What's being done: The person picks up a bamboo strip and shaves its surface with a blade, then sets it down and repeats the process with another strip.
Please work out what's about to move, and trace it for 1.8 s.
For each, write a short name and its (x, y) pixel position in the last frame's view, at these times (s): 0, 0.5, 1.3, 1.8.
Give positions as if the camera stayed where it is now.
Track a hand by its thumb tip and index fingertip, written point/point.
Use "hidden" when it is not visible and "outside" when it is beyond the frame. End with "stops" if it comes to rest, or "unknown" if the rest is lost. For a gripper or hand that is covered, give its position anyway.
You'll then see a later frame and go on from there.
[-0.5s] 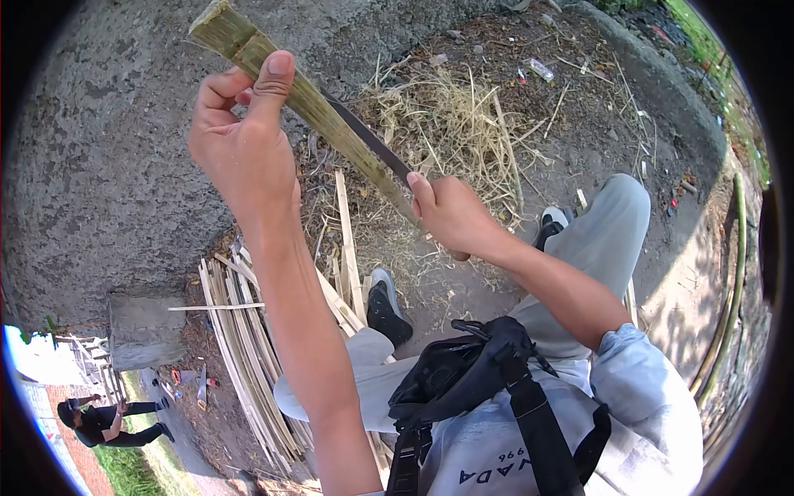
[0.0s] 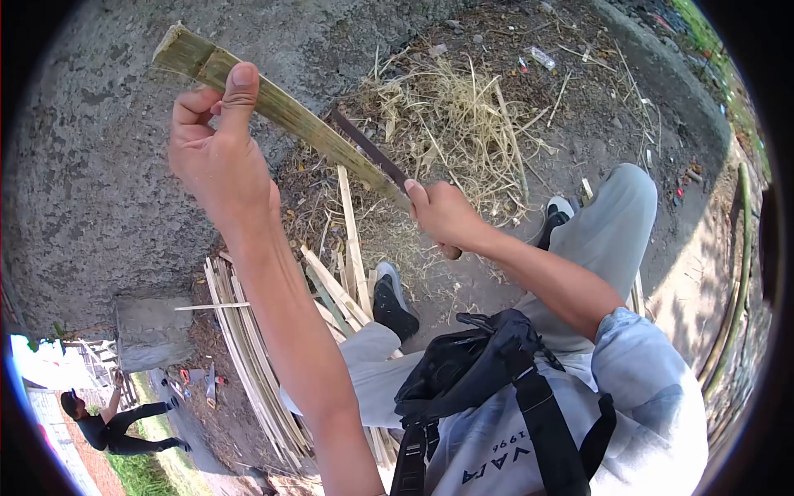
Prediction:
green bamboo strip: (301, 123) (295, 133) (297, 144) (297, 164)
dark-bladed knife: (395, 174) (406, 195) (372, 179) (380, 200)
left hand: (250, 66)/(228, 96) (232, 77)/(211, 104) (206, 97)/(190, 117) (177, 125)/(166, 144)
right hand: (413, 185)/(426, 228) (419, 205)/(438, 242) (400, 207)/(415, 232) (409, 229)/(420, 244)

